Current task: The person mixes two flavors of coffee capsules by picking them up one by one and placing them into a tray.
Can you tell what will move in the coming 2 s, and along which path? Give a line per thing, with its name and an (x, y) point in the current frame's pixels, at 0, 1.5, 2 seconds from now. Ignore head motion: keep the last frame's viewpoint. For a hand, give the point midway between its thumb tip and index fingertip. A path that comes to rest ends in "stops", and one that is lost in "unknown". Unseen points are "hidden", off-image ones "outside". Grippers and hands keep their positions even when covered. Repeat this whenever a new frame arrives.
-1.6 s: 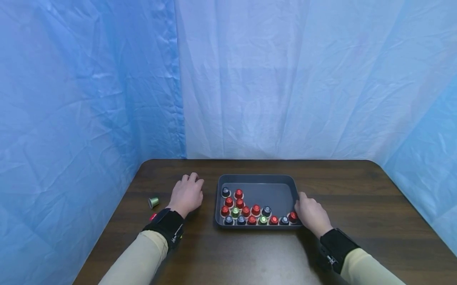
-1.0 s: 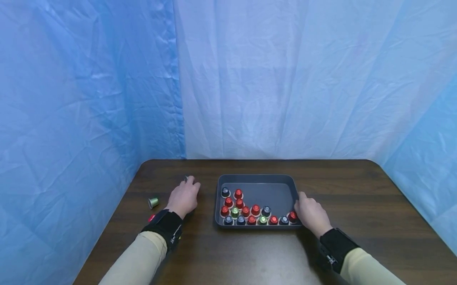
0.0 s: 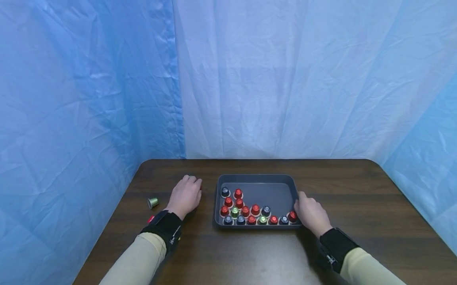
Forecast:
left hand: (200, 186) (211, 184) (216, 183)

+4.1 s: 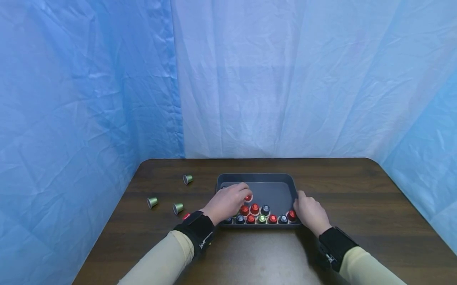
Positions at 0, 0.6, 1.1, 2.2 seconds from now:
red coffee capsule: (248, 198) (248, 202) (245, 204) (240, 204)

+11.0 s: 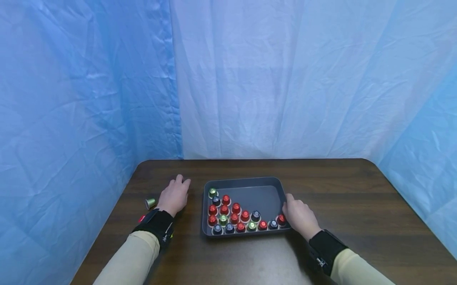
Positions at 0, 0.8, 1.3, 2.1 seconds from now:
green coffee capsule: hidden hidden (196, 180) (210, 181)
left hand: (187, 188) (189, 185) (197, 180) (211, 181)

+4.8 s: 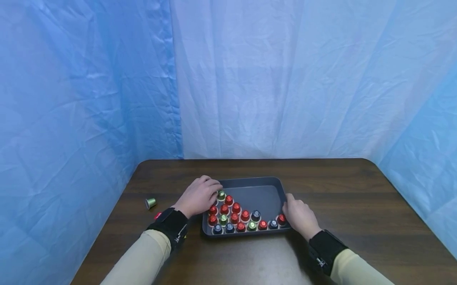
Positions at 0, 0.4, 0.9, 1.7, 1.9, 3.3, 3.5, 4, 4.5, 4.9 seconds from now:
green coffee capsule: (151, 203) (151, 203) (151, 203) hidden hidden (168, 187) (173, 184) (188, 187) (204, 189) (213, 189)
left hand: (218, 191) (210, 191) (189, 191) (159, 195) (157, 200) (169, 187) (176, 185) (194, 187) (209, 191) (217, 191)

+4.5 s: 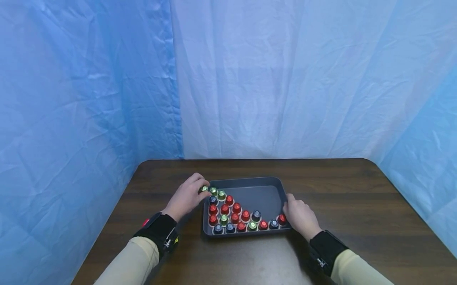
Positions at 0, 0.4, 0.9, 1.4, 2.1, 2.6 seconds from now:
green coffee capsule: (204, 189) (213, 189) (223, 189) (227, 190) (233, 192) (238, 191)
left hand: (209, 191) (218, 191) (224, 190) (227, 192) (229, 195) (229, 195)

